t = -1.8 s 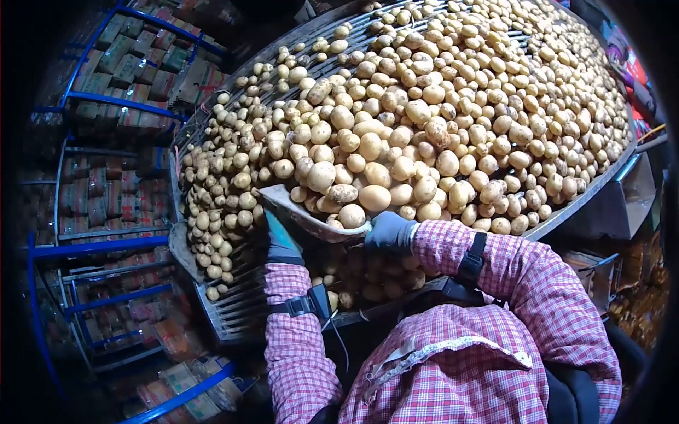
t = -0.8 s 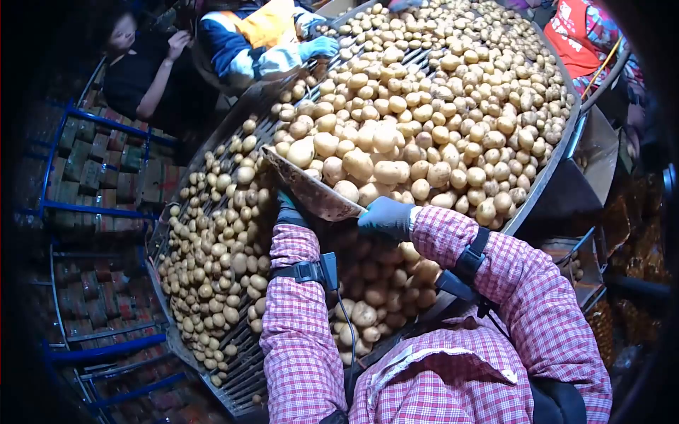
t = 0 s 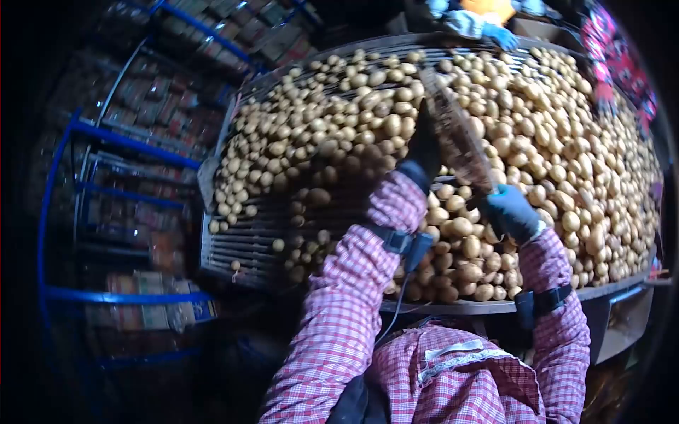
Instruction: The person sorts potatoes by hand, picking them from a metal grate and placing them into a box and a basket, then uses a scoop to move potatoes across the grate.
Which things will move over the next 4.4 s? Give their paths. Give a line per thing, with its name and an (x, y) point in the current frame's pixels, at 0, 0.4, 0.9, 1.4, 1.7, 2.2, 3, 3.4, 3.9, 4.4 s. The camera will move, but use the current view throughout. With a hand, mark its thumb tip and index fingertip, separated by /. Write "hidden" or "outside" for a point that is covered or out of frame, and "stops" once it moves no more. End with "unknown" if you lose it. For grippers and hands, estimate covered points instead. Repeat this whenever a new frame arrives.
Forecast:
metal scoop: (458, 132) (241, 223) (206, 248) (230, 210) (248, 192) (334, 150) (530, 101) (300, 146) (225, 223) (242, 168)
heap of potatoes: (499, 159) (340, 158) (340, 158) (278, 153) (309, 146) (431, 145) (567, 133) (422, 128) (422, 128) (332, 114)
left hand: (420, 105)/(445, 99) (210, 225)/(225, 210) (186, 245)/(196, 237) (210, 202)/(223, 190) (237, 178)/(246, 168) (322, 134)/(339, 131) (507, 71)/(520, 78) (278, 140)/(294, 131) (205, 220)/(215, 212) (233, 162)/(243, 153)
right hand: (484, 200)/(476, 203) (280, 251)/(278, 250) (226, 267)/(230, 269) (258, 237)/(252, 238) (277, 227)/(273, 227) (351, 191)/(356, 197) (531, 161)/(522, 161) (324, 190)/(321, 195) (254, 245)/(248, 248) (255, 195)/(260, 198)

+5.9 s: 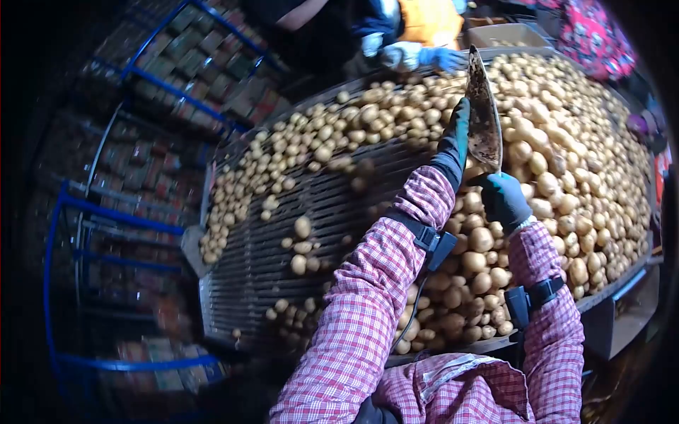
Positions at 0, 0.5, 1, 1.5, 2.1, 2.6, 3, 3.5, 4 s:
metal scoop: (483, 117) (261, 217) (237, 252) (254, 230) (200, 264) (193, 237) (212, 218) (210, 267) (197, 244)
metal scoop with teal handle: (193, 249) (193, 249) (193, 249) (191, 256) (203, 312) stops
heap of potatoes: (525, 159) (313, 192) stops
left hand: (462, 103)/(462, 99) (243, 248)/(248, 238) (199, 279)/(198, 278) (185, 277)/(185, 277) (206, 335)/(208, 334) (212, 325)/(200, 324) (210, 326)/(200, 323) (230, 270)/(240, 266) (212, 261)/(212, 264)
right hand: (482, 181)/(473, 182) (283, 255)/(287, 256) (257, 283)/(258, 288) (270, 265)/(275, 270) (216, 284)/(222, 286) (204, 247)/(215, 256) (226, 232)/(236, 241) (231, 286)/(234, 277) (319, 247)/(325, 239)

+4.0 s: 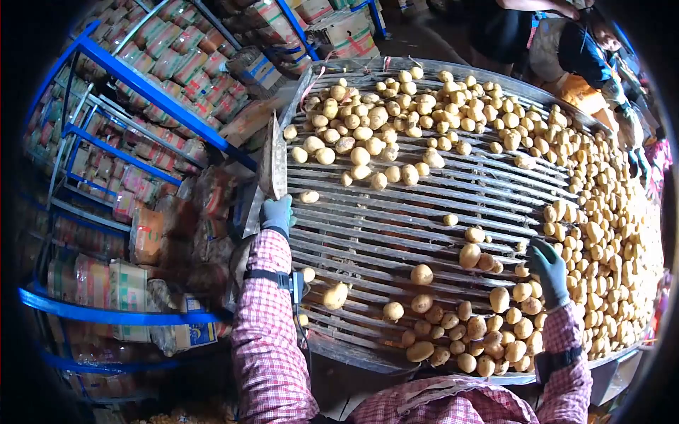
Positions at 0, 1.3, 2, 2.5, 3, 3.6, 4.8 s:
metal scoop: (274, 161) (461, 129) (310, 93) (418, 78) (460, 128) (370, 167) (594, 204)
heap of potatoes: (584, 201) (556, 179) (549, 187) (545, 190) (559, 223) (559, 223) (605, 260)
left hand: (291, 196)/(288, 201) (453, 170)/(447, 171) (318, 123)/(318, 126) (413, 112)/(412, 116) (436, 171)/(425, 174) (375, 215)/(371, 222) (586, 247)/(586, 251)
right hand: (534, 251)/(531, 242) (541, 270)/(537, 268) (543, 269)/(541, 268) (543, 266)/(540, 265) (542, 270)/(539, 268) (542, 273)/(537, 269) (622, 321)/(615, 314)

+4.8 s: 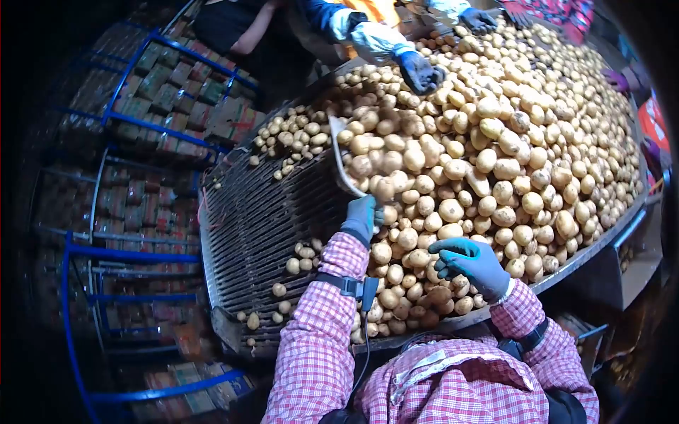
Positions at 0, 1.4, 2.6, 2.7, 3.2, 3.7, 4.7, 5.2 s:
metal scoop: (348, 159) (253, 186) (318, 129) (324, 123) (405, 78) (425, 139) (251, 308) (259, 328)
heap of potatoes: (477, 164) (419, 171) (453, 158) (459, 154) (516, 143) (483, 142) stops
left hand: (376, 198)/(376, 202) (272, 204)/(272, 208) (357, 158)/(353, 167) (367, 156)/(363, 165) (426, 131)/(422, 142) (437, 218)/(438, 223) (275, 371)/(271, 362) (249, 352)/(247, 345)
right hand: (446, 255)/(436, 250) (493, 214)/(487, 215) (499, 213)/(489, 216) (499, 213)/(489, 217) (500, 220)/(490, 221) (451, 247)/(433, 236) (289, 350)/(283, 349) (290, 349)/(295, 349)

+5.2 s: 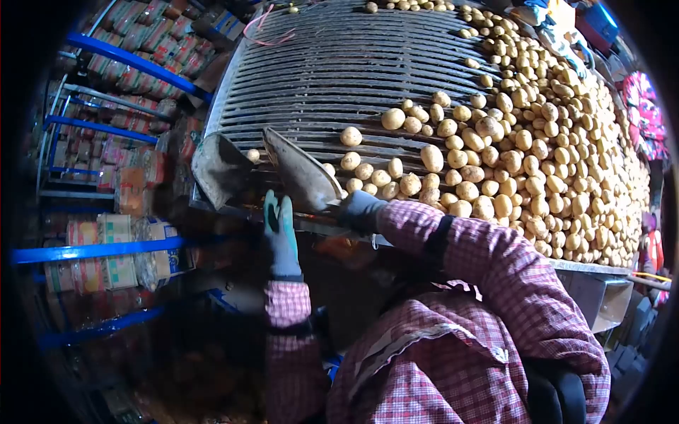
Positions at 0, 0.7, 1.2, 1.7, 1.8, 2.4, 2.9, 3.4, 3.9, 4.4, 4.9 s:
metal scoop: (302, 175) (439, 141) (500, 120) (363, 201) (372, 202) (427, 205) (420, 214) (429, 219) (451, 194) (512, 178) (588, 150)
heap of potatoes: (530, 148) (540, 165) (532, 162) (532, 162) (532, 162) (530, 164) (523, 173) (520, 178) (517, 169) (528, 170) (558, 156)
left hand: (282, 204)/(273, 192) (411, 112)/(432, 119) (486, 86)/(486, 86) (301, 179)/(307, 174) (314, 178)/(319, 174) (381, 175)/(386, 167) (400, 163)/(399, 163) (406, 169)/(401, 164) (447, 137)/(440, 130) (522, 124)/(509, 117) (601, 106)/(593, 101)
right hand: (340, 221)/(345, 224) (455, 208)/(454, 215) (517, 191)/(511, 194) (410, 244)/(421, 240) (421, 245)/(433, 242) (475, 241)/(473, 239) (467, 241)/(470, 237) (471, 254)/(475, 249) (491, 239)/(487, 242) (538, 223)/(532, 226) (597, 202)/(593, 202)

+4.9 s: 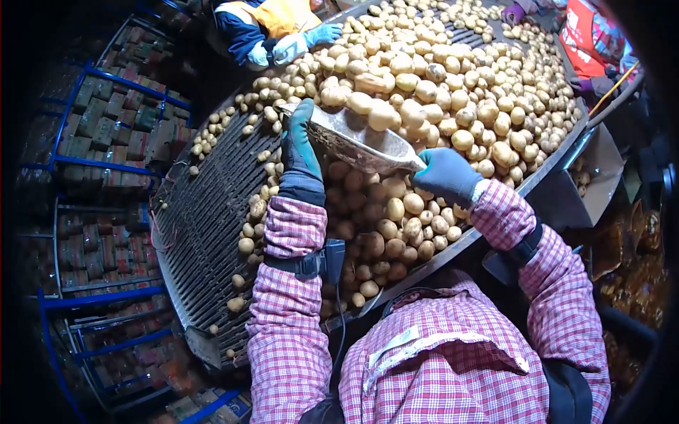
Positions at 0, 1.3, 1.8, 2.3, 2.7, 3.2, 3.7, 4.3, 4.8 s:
metal scoop: (359, 143) (255, 244) (286, 180) (282, 194) (249, 296) (254, 314) stops
heap of potatoes: (414, 117) (397, 140) (405, 126) (399, 127) stops
handful of blemished potatoes: hidden hidden hidden hidden hidden hidden hidden (359, 150) (338, 174)
left hand: (301, 108)/(307, 102) (226, 220)/(231, 218) (257, 139)/(260, 136) (240, 206)/(240, 194) (236, 322)/(231, 318) (223, 324)/(210, 324) (391, 156)/(379, 139) (349, 134)/(355, 130) (372, 110)/(347, 98)
right hand: (413, 178)/(417, 176) (278, 274)/(286, 274) (322, 221)/(331, 225) (333, 227)/(340, 218) (386, 210)/(385, 210) (425, 208)/(425, 210) (457, 187)/(455, 193) (474, 92)/(468, 98) (458, 116)/(452, 123)

